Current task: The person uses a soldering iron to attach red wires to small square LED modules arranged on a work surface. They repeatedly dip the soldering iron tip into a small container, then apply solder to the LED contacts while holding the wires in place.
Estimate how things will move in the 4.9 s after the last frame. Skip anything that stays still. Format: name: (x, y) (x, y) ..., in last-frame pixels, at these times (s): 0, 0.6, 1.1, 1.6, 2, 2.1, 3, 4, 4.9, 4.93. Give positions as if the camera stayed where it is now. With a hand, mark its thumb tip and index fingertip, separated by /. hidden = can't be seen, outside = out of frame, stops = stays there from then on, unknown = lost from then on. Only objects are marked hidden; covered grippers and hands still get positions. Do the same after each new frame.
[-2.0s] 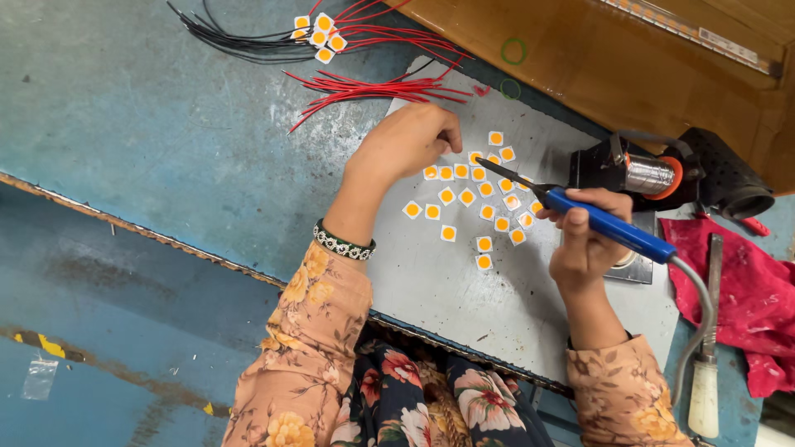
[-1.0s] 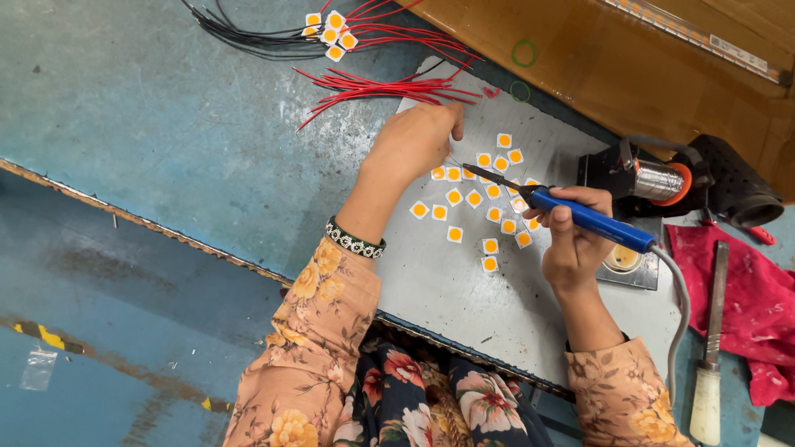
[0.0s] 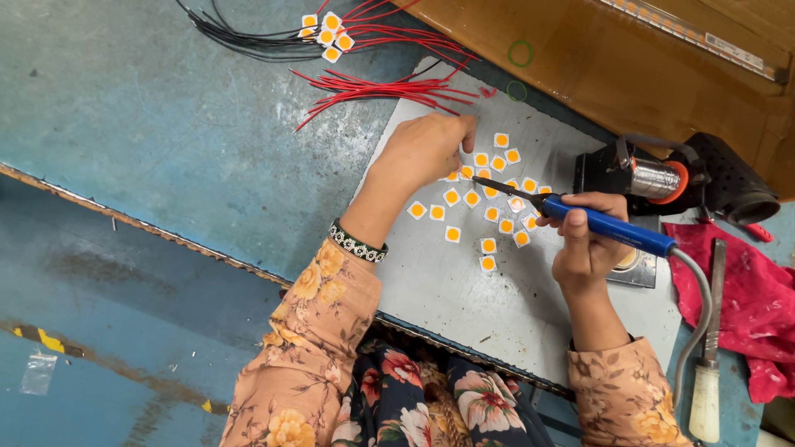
blue soldering iron: (581, 217) (554, 239) (578, 229) (570, 228) (684, 243) (691, 254) (665, 314) (574, 223) (566, 233) (563, 233)
thin piece of solder wire: (463, 170) (461, 172) (462, 173) (463, 173) hidden hidden hidden (451, 182) stops
left hand: (451, 161)/(461, 144) (451, 162)/(459, 147) (454, 161)/(461, 146) (453, 164)/(460, 149) (483, 161)/(493, 154) (495, 166)/(504, 160) (432, 225)/(432, 215) (442, 180)/(439, 178) stops
right hand: (576, 212)/(575, 201) (532, 233)/(543, 222) (568, 224)/(572, 211) (562, 225)/(565, 212) (698, 247)/(682, 229) (707, 256)/(691, 243) (674, 322)/(660, 296) (572, 222)/(572, 210) (556, 233)/(559, 215) (551, 234)/(555, 217)

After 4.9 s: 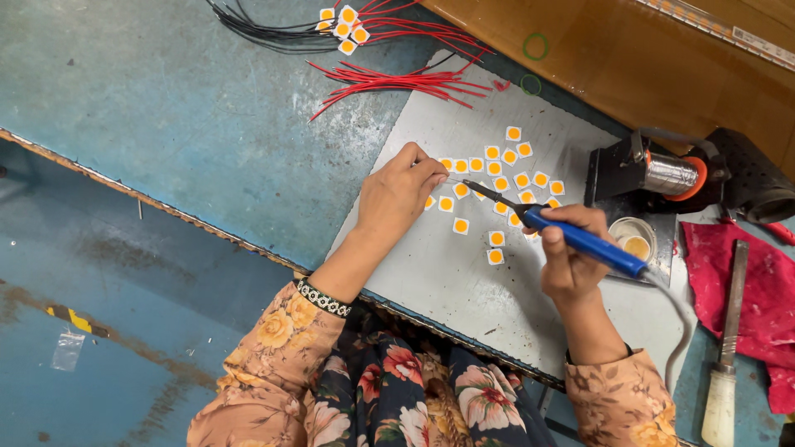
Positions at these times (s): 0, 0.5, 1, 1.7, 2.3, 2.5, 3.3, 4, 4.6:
blue soldering iron: (559, 227) (558, 232) (554, 229) (574, 231) (560, 235) (559, 235) (592, 228) stops
thin piece of solder wire: (451, 180) (450, 177) (448, 179) (445, 189) (444, 194) (444, 193) (462, 177) (477, 175) (478, 174)
left hand: (444, 178)/(440, 176) (442, 176)/(438, 173) (441, 179)/(437, 175) (432, 183)/(433, 181) (436, 190)/(438, 188) (436, 190)/(436, 187) (446, 182)/(448, 167) (471, 170)/(468, 163) (470, 167)/(468, 163)
right hand: (547, 228)/(553, 213) (546, 232)/(555, 213) (544, 227)/(550, 212) (575, 233)/(572, 216) (557, 236)/(557, 221) (555, 235)/(556, 221) (589, 226)/(589, 212) (586, 222)/(585, 210) (584, 221)/(585, 209)

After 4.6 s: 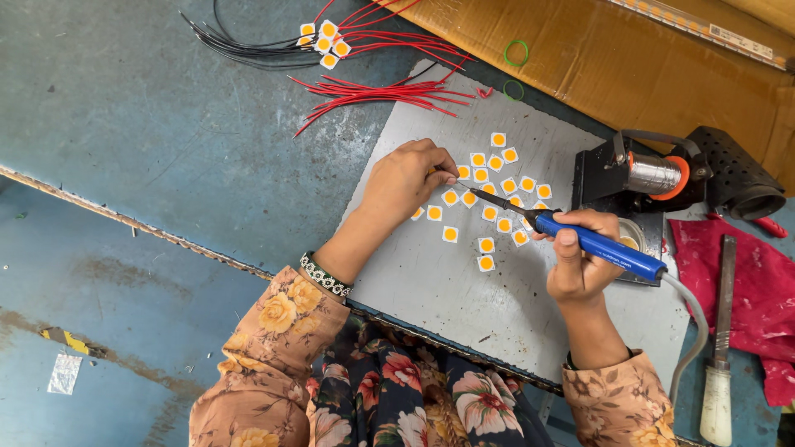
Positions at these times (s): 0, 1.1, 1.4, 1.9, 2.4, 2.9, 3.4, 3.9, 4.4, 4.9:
blue soldering iron: (571, 235) (582, 242) (574, 247) (564, 253) (594, 243) (590, 203) (562, 213) (549, 218) stops
thin piece of solder wire: (461, 184) (460, 184) (462, 202) (460, 201) (427, 153) (430, 162) (433, 171) stops
left hand: (453, 178)/(451, 173) (451, 180)/(448, 175) (453, 196)/(450, 191) (454, 195)/(451, 191) (429, 158)/(427, 142) (406, 145)/(410, 128) (420, 163)/(419, 160) stops
right hand: (565, 230)/(567, 217) (571, 242)/(575, 223) (564, 245)/(567, 229) (551, 253)/(556, 235) (594, 243)/(594, 224) (589, 198)/(584, 187) (558, 209)/(556, 195) (541, 217)/(546, 202) stops

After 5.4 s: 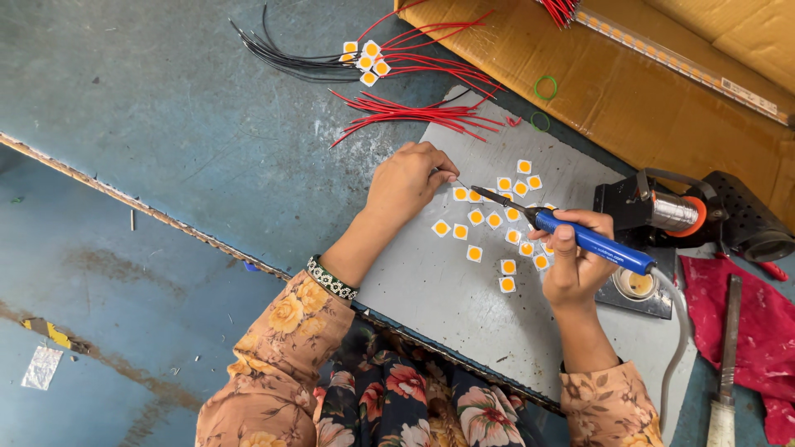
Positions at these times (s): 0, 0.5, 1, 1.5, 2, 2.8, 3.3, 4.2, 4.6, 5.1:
blue soldering iron: (569, 231) (567, 231) (563, 232) (569, 225) (560, 221) (554, 231) (575, 236) (572, 243) (577, 251) (571, 254)
thin piece of solder wire: (462, 184) (461, 183) (461, 185) (448, 176) (447, 178) (448, 176) (460, 189) (459, 185) (459, 213) (453, 214)
left hand: (453, 177)/(450, 175) (453, 177)/(451, 176) (453, 177)/(452, 177) (445, 169)/(445, 157) (435, 170)/(435, 150) (434, 167)/(433, 148) (448, 180)/(449, 165) (449, 178)/(446, 162) (453, 205)/(451, 188) (449, 203)/(447, 188)
right hand: (563, 229)/(563, 217) (561, 229)/(563, 217) (557, 232)/(559, 220) (564, 225)/(566, 210) (554, 218)/(554, 206) (546, 233)/(552, 216) (570, 234)/(570, 220) (567, 245)/(570, 227) (579, 247)/(573, 235) (571, 251)/(568, 237)

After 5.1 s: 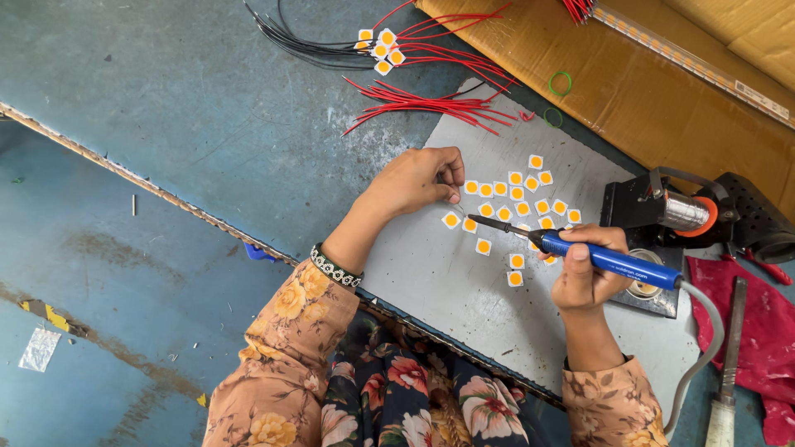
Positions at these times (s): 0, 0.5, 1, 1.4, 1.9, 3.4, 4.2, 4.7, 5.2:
blue soldering iron: (578, 251) (565, 260) (571, 260) (566, 262) (590, 268) (582, 287) (597, 250) (582, 256) (557, 261)
thin piece of solder wire: (460, 207) (460, 209) (462, 211) (461, 211) (473, 214) (478, 224) hidden hidden (449, 217)
left hand: (455, 196)/(454, 182) (457, 201)/(454, 183) (458, 203)/(457, 185) (458, 207)/(455, 187) (471, 210)/(466, 190) (473, 218)/(470, 202) (439, 211)/(429, 191) (441, 216)/(437, 198) (442, 214)/(442, 201)
right hand: (579, 248)/(575, 234) (558, 260)/(559, 242) (564, 262)/(565, 242) (558, 261)/(561, 243) (590, 272)/(589, 251) (580, 290)/(582, 269) (603, 247)/(594, 232) (580, 253)/(574, 240) (556, 256)/(553, 246)

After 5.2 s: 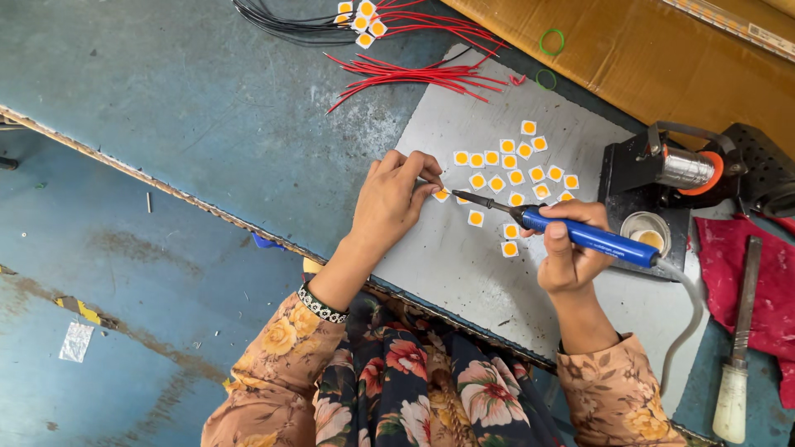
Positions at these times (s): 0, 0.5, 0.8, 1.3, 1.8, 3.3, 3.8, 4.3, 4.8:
blue soldering iron: (559, 228) (543, 234) (530, 251) (562, 251) (541, 250) (607, 262) (596, 274) (599, 288) (582, 264)
thin piece of solder wire: (445, 189) (442, 190) (441, 191) (434, 200) (434, 207) (483, 226) (482, 227) (478, 220) (468, 214)
left hand: (437, 187)/(436, 173) (437, 187)/(431, 173) (436, 189)/(431, 175) (429, 203)/(418, 184) (426, 203)/(416, 183) (476, 226)/(471, 208) (476, 228)/(474, 212) (471, 224)/(467, 207) (463, 216)/(456, 198)
right hand: (556, 223)/(555, 213) (535, 235)/(539, 217) (510, 253)/(519, 237) (560, 257)/(559, 231) (533, 254)/(535, 231) (612, 260)/(602, 247) (592, 270)/(588, 254) (600, 295)/(597, 266) (580, 264)/(580, 246)

